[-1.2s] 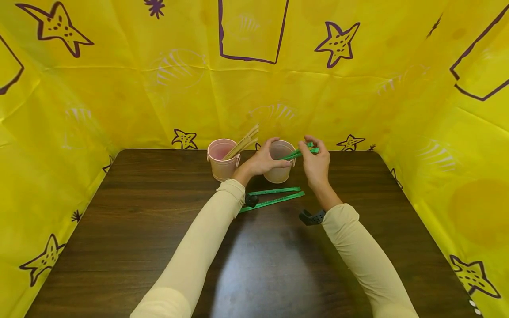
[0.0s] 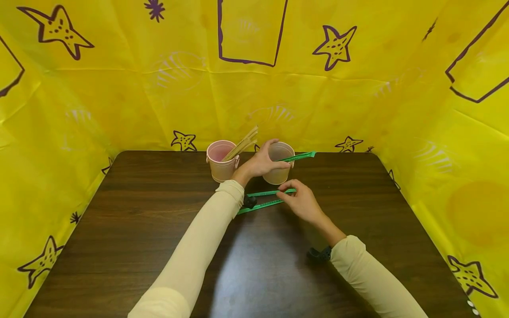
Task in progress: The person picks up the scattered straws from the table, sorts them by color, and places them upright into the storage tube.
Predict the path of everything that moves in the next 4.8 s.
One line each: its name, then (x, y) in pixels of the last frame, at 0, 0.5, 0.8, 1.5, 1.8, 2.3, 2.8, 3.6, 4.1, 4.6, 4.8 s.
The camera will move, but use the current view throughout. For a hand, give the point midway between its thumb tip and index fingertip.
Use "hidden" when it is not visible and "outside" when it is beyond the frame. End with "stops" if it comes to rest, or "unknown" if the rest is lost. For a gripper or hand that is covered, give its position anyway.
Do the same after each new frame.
green wrapped straw: (270, 203) (270, 204) (270, 206) (276, 213) (278, 214) (286, 210) (304, 177) (319, 152) (306, 147) (300, 149) (295, 156)
right hand: (276, 192) (261, 206) (261, 210) (264, 219) (268, 218) (276, 212) (301, 176) (318, 149) (306, 144) (298, 145) (296, 146)

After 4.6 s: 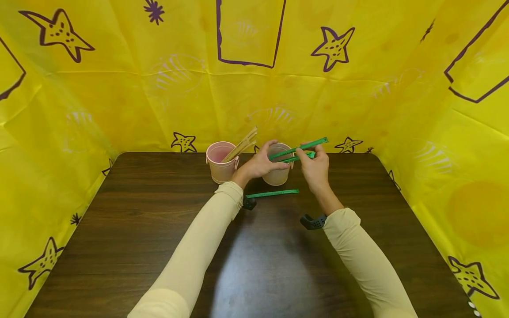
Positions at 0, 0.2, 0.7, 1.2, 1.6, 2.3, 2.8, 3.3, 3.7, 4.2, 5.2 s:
green wrapped straw: (271, 193) (271, 193) (271, 193) (271, 193) (272, 193) (274, 200) (272, 210) (279, 212) (285, 209) (303, 176) (308, 149)
right hand: (297, 146) (295, 146) (302, 156) (282, 184) (260, 198) (255, 205) (262, 217) (269, 220) (276, 212) (298, 173) (309, 146)

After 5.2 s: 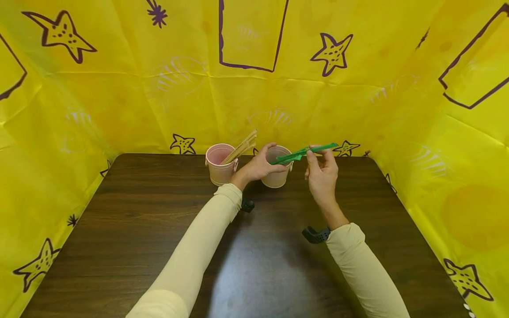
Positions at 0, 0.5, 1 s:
right hand: (308, 149) (296, 148) (294, 147)

